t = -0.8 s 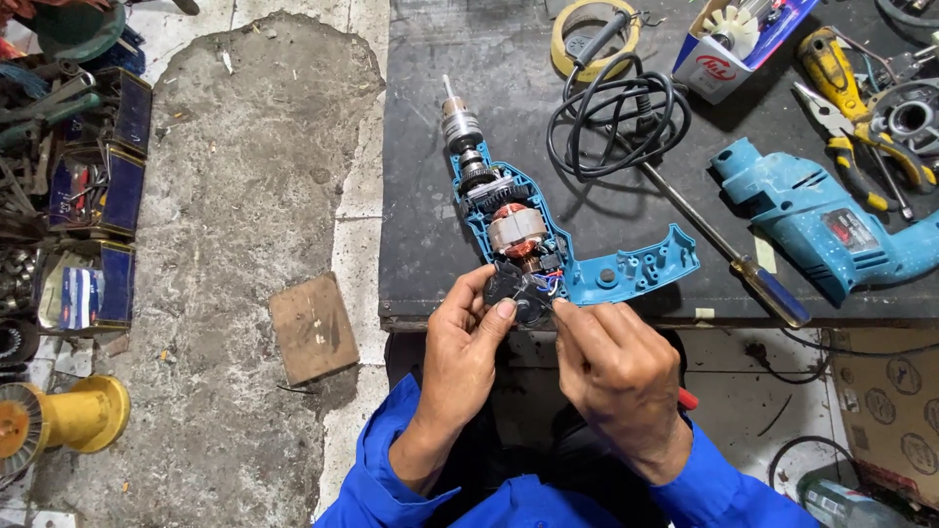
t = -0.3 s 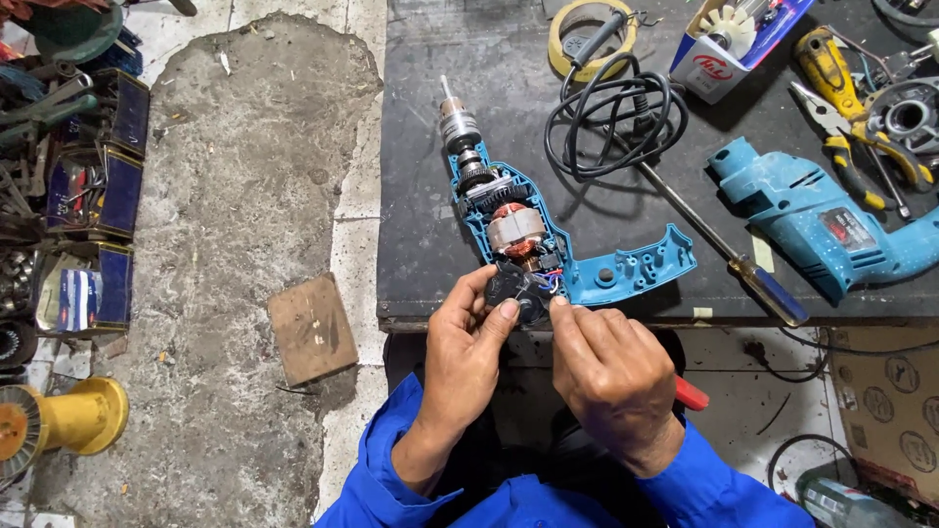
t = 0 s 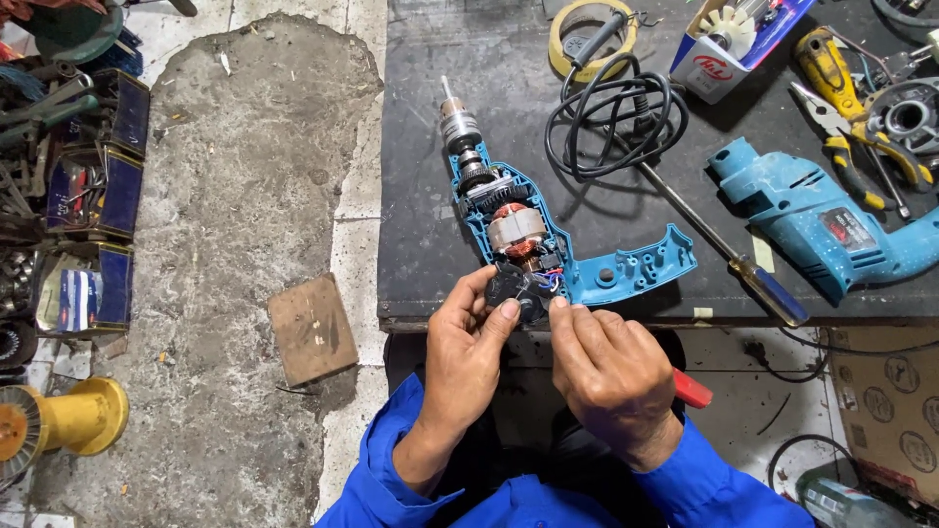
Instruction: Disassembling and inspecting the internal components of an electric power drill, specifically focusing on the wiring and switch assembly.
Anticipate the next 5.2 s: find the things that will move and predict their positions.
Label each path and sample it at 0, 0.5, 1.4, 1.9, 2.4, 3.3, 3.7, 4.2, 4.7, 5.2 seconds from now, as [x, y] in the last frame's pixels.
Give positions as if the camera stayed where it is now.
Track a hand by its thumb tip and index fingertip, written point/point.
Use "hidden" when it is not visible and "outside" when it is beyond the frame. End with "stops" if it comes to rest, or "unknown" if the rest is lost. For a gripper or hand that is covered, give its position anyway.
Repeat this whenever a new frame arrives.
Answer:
black wired switch assembly: [516, 292] [520, 292] [521, 290] [526, 291] [527, 289] [534, 293] stops
red-handled screwdriver: [637, 355] [634, 353] [630, 349] [634, 353] [629, 353] [640, 335] [645, 328] [655, 328] [662, 330] [666, 335]
left hand: [515, 303]/[504, 267] [515, 303]/[505, 268] [518, 300]/[508, 265] [525, 306]/[516, 269] [525, 306]/[517, 270] [525, 305]/[518, 270] [527, 308]/[523, 273] [520, 304]/[518, 270] stops
right hand: [560, 312]/[556, 302] [570, 314]/[566, 304] [567, 307]/[561, 299] [564, 303]/[564, 303] [566, 305]/[569, 304] [567, 312]/[553, 261] [563, 302]/[550, 272] [581, 275]/[557, 256] [597, 275]/[573, 261] [611, 273]/[586, 259]

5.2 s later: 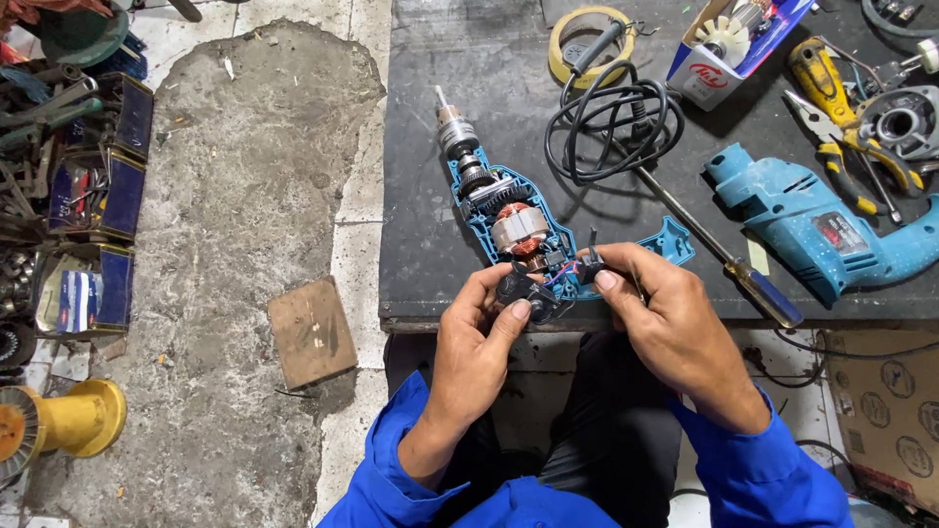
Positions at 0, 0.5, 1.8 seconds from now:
red-handled screwdriver: [660, 334] [661, 340] [621, 372]
left hand: [521, 300]/[515, 266] [523, 300]/[515, 261] [515, 288]/[508, 236]
right hand: [607, 273]/[582, 259] [611, 273]/[589, 254] [561, 325]/[566, 310]

